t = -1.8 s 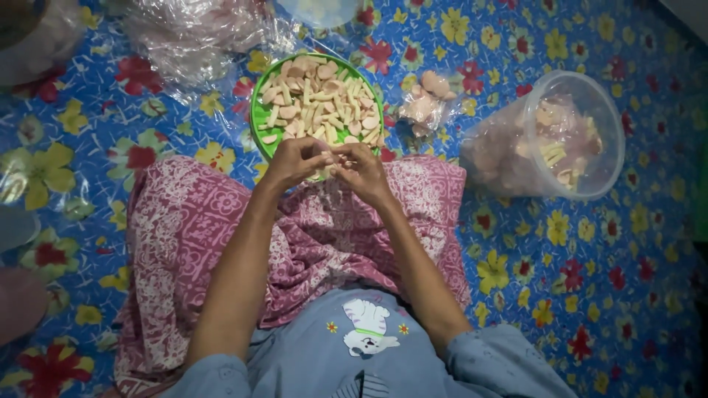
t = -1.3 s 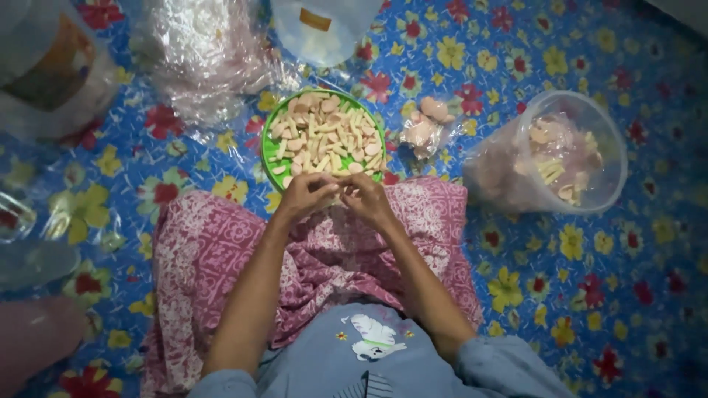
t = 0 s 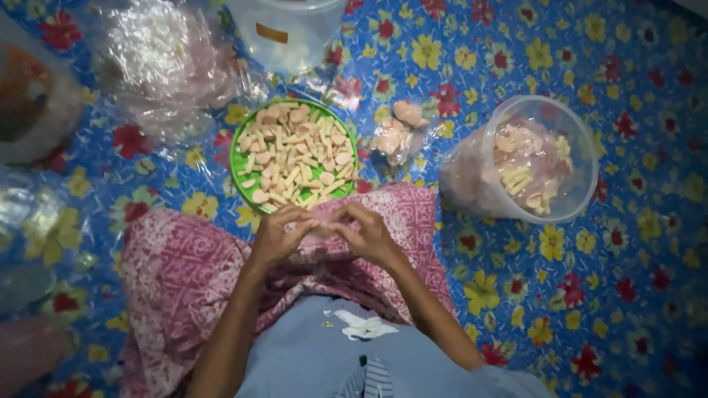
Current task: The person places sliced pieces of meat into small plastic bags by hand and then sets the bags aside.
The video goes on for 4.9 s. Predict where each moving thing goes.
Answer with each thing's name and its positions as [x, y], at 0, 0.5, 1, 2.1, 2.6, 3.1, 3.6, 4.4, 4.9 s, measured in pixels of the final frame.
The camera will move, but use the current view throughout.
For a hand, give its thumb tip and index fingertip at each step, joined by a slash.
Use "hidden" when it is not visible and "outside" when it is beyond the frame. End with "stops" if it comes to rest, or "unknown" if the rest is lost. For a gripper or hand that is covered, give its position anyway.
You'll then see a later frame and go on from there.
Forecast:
small clear plastic bag of sliced meat: [323, 233] [328, 221] [331, 269] [395, 120] [402, 129] stops
left hand: [313, 225]/[314, 219] [321, 224]/[317, 225] [336, 262]/[335, 256] [197, 233]/[197, 222] [163, 156]/[158, 151] [97, 95]/[96, 95] [108, 89]/[105, 79] [111, 65]/[118, 53] [106, 121]/[99, 104]
right hand: [330, 228]/[334, 222] [342, 225]/[341, 220] [341, 260]/[342, 254] [405, 134]/[404, 126] [372, 203]/[373, 201] stops

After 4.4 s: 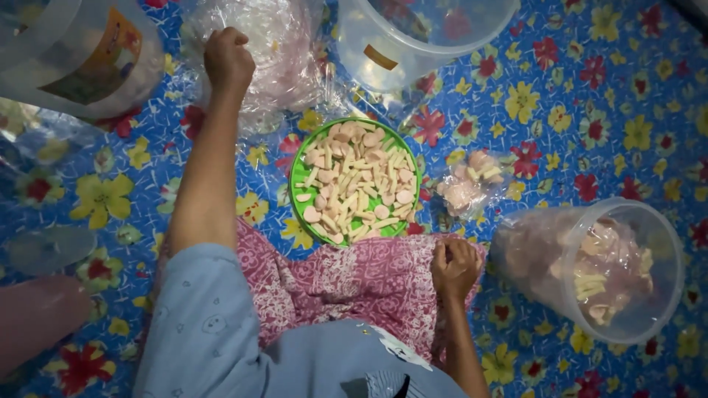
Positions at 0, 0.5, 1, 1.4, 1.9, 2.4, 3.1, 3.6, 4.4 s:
small clear plastic bag: hidden [240, 115] [278, 166] [330, 232] [355, 241] [370, 248] [361, 270] [363, 268] [388, 260]
left hand: [235, 54]/[244, 45] [219, 106]/[219, 90] [249, 160]/[243, 151] [294, 233]/[294, 221] [351, 257]/[332, 226] [372, 265]/[363, 238] [353, 250]/[353, 246] [351, 241]/[352, 241] [348, 258]/[342, 256]
right hand: [443, 246]/[443, 243] [439, 244]/[440, 243] [430, 241]/[433, 240] [372, 247]/[370, 230] [384, 252]/[386, 244] [385, 262]/[388, 265] [387, 261]/[386, 265] [391, 258]/[389, 255] [427, 260]/[424, 257]

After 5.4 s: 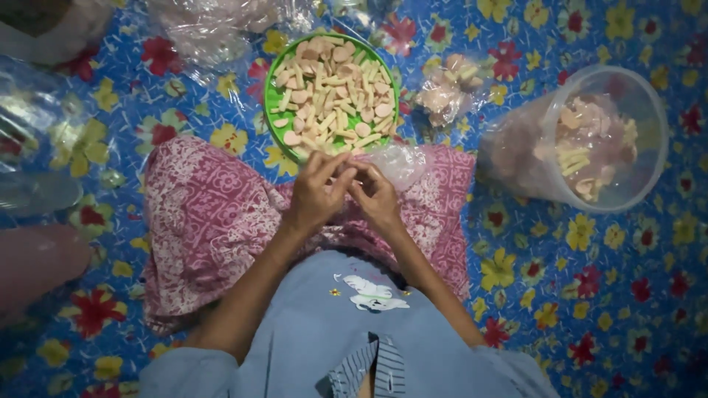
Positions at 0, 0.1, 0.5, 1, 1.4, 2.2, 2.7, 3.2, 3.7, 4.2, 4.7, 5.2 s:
small clear plastic bag: [360, 168] [359, 166] [350, 163] [343, 158] [344, 165] [336, 181] [343, 185] [313, 166] [295, 144] [292, 140] [307, 150] [326, 168]
left hand: [351, 170]/[346, 153] [354, 173]/[352, 155] [342, 168]/[345, 152] [343, 165]/[341, 158] [329, 159]/[323, 161] [318, 174]/[318, 163] [338, 205]/[337, 181] [293, 169]/[286, 159] [282, 156]/[276, 148] [280, 152]/[276, 147] [295, 161]/[293, 152] [313, 175]/[311, 167]
right hand: [350, 185]/[350, 162] [348, 183]/[353, 162] [354, 171]/[354, 163] [343, 170]/[346, 166] [353, 165]/[358, 160] [373, 186]/[361, 182] [363, 204]/[347, 195] [361, 171]/[355, 164] [333, 134]/[325, 126] [328, 133]/[326, 123] [346, 135]/[342, 128] [347, 147]/[347, 140]

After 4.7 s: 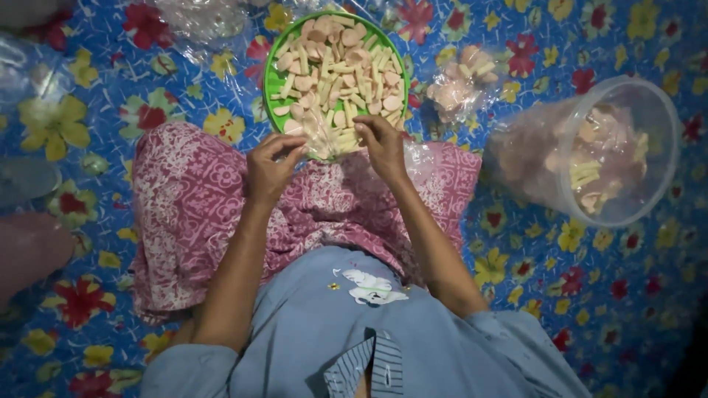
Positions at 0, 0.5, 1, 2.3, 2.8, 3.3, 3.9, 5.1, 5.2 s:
small clear plastic bag: [319, 140] [337, 159] [349, 165] [328, 155] [315, 137] [312, 138] [332, 149] [347, 176] [349, 172]
left hand: [306, 151]/[303, 142] [324, 167]/[322, 159] [335, 182]/[334, 171] [317, 168]/[313, 155] [303, 155]/[296, 141] [304, 151]/[297, 137] [316, 159]/[310, 140] [338, 183]/[335, 163] [342, 184]/[338, 159]
right hand: [358, 124]/[354, 117] [360, 138]/[360, 131] [363, 159]/[364, 153] [339, 166]/[345, 139] [349, 130]/[350, 117] [346, 129]/[346, 116] [361, 150]/[359, 137] [368, 171]/[362, 160] [369, 171]/[361, 161]

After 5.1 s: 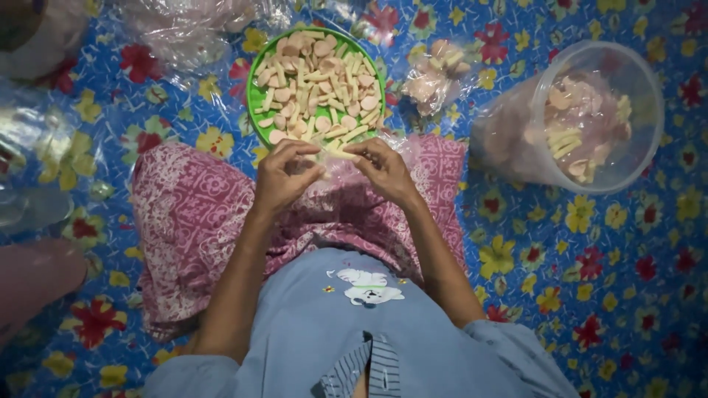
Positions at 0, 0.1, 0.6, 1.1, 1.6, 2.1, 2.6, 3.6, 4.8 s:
small clear plastic bag: [334, 165] [335, 161] [334, 153] [333, 148] [334, 147] [328, 155] [326, 172] [296, 147] [317, 145]
left hand: [325, 172]/[319, 152] [328, 172]/[322, 148] [328, 164]/[324, 134] [328, 150]/[322, 136] [332, 144]/[326, 138] [329, 142]/[321, 140] [326, 153]/[323, 159] [290, 158]/[280, 140] [307, 152]/[296, 131]
right hand: [355, 159]/[348, 149] [355, 160]/[347, 150] [347, 150]/[338, 141] [345, 144]/[344, 130] [339, 143]/[341, 132] [337, 158]/[339, 142] [340, 165]/[337, 156] [346, 122]/[343, 116] [342, 127]/[347, 121]

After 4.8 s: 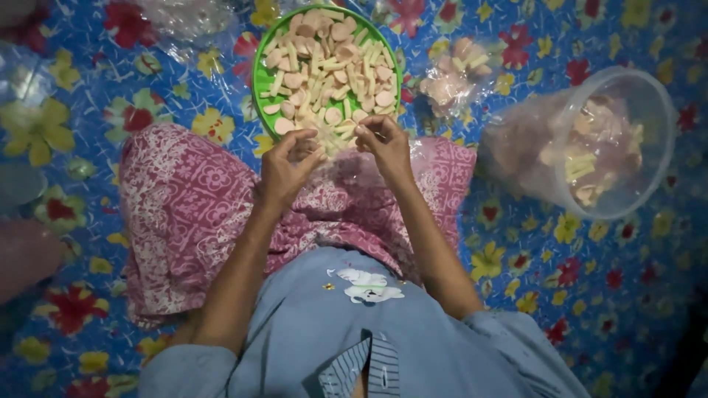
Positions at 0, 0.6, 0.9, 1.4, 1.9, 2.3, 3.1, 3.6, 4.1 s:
small clear plastic bag: [332, 146] [351, 166] [357, 168] [362, 165] [359, 174] [352, 171] [352, 172] [353, 179] [348, 193]
left hand: [322, 154]/[313, 131] [349, 176]/[340, 148] [353, 179]/[347, 152] [357, 182]/[354, 160] [360, 183]/[360, 168] [352, 165]/[355, 164] [361, 181]/[359, 163] [364, 179]/[361, 170] [361, 171]/[358, 185]
right hand: [359, 129]/[363, 123] [372, 147]/[376, 143] [380, 154]/[385, 150] [378, 163]/[382, 158] [369, 173]/[368, 166] [365, 177]/[373, 161] [362, 180]/[367, 173] [366, 181]/[367, 174] [374, 189]/[378, 191]

